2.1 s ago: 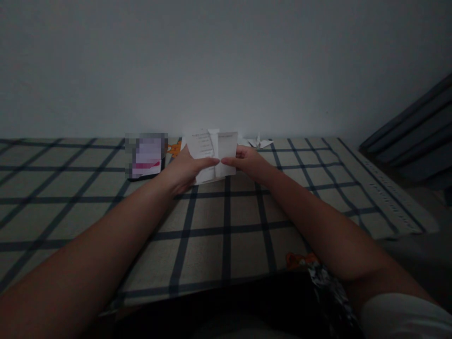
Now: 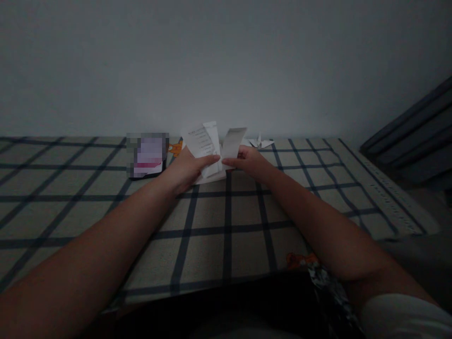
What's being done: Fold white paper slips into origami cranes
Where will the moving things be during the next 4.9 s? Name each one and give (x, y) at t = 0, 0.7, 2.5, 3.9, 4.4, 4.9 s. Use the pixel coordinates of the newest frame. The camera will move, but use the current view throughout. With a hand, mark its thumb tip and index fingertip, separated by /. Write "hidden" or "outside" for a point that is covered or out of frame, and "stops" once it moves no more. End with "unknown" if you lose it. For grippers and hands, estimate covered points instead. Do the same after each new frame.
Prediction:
narrow white paper strip: hidden (232, 151) hidden (236, 151) (258, 129) (244, 147)
left hand: (222, 158)/(218, 140) (225, 164)/(220, 143) (225, 160)/(221, 144) (222, 161)/(219, 145) (212, 151)/(206, 134) (212, 149)/(207, 134)

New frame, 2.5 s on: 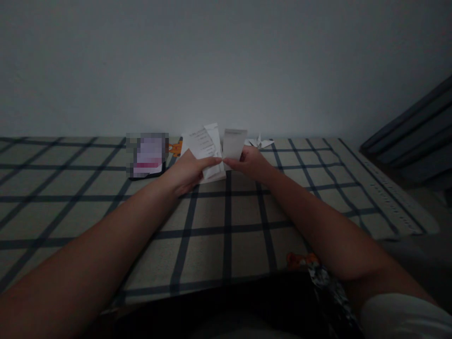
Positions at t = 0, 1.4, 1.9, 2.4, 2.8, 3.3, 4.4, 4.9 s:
folded white printed paper: (205, 148) (204, 149) (197, 142) (198, 140) (203, 144) (211, 146) stops
narrow white paper strip: hidden (235, 151) (258, 129) (243, 147) (243, 148) (242, 137) stops
left hand: (224, 159)/(221, 144) (222, 161)/(219, 145) (211, 151)/(205, 134) (212, 149)/(207, 134) (213, 150)/(207, 135) (220, 154)/(219, 146) (205, 145)/(207, 137) (202, 143)/(207, 136)

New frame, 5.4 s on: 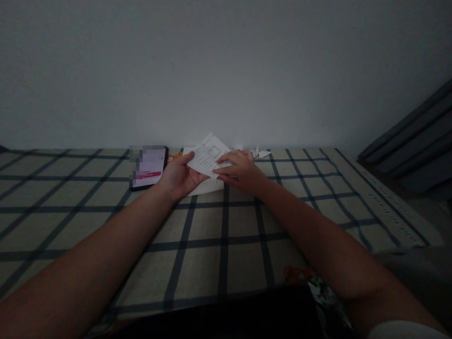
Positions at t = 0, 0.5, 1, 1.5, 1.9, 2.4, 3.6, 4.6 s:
folded white printed paper: (210, 155) (214, 157) (213, 163) (214, 163) (214, 164) (215, 165) (215, 166) (212, 168)
left hand: (195, 154)/(208, 150) (199, 147)/(211, 149) (217, 163)/(211, 158) (218, 164)/(211, 159) (218, 164)/(212, 160) (218, 164)/(214, 160) stops
right hand: (218, 178)/(215, 174) (225, 161)/(225, 168) (224, 160)/(227, 159) (223, 161)/(228, 167) (224, 159)/(229, 170) (223, 159)/(226, 168) (223, 160)/(226, 169) (222, 161)/(224, 163)

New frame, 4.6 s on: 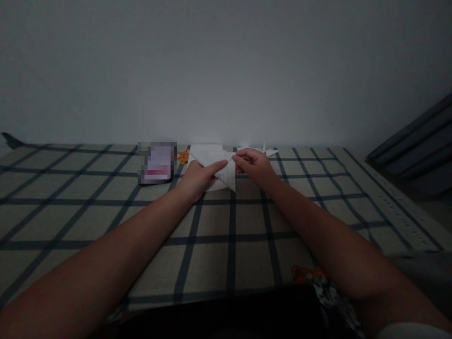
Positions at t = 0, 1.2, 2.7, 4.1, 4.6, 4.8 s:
left hand: (227, 162)/(225, 155) (227, 161)/(223, 155) (223, 156)/(221, 161) (208, 146)/(205, 153) (200, 146)/(199, 157) (198, 148)/(198, 157)
right hand: (232, 158)/(233, 160) (231, 160)/(232, 161) (238, 152)/(239, 158) (238, 153)/(238, 160) stops

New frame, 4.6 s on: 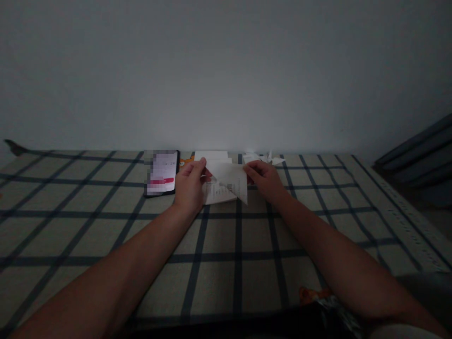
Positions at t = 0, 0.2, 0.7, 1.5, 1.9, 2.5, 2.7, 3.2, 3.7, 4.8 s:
folded white printed paper: (232, 176) (231, 177) (232, 176) (235, 176) (234, 176) (232, 176) (232, 176) (225, 168) (226, 168) (229, 180)
left hand: (206, 160)/(205, 170) (204, 161)/(204, 171) (204, 162)/(207, 167) (235, 177)/(230, 191) (235, 182)/(231, 191) (234, 181)/(228, 192) (234, 182)/(228, 192) (227, 173)/(226, 175) (228, 175)/(227, 176) (231, 185)/(230, 186)

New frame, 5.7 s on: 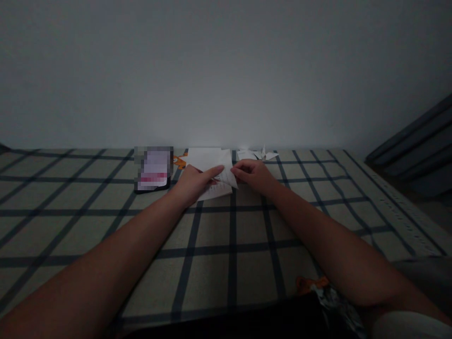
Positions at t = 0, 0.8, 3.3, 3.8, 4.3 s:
folded white printed paper: (218, 163) (222, 171) (213, 159) (212, 156) (211, 154)

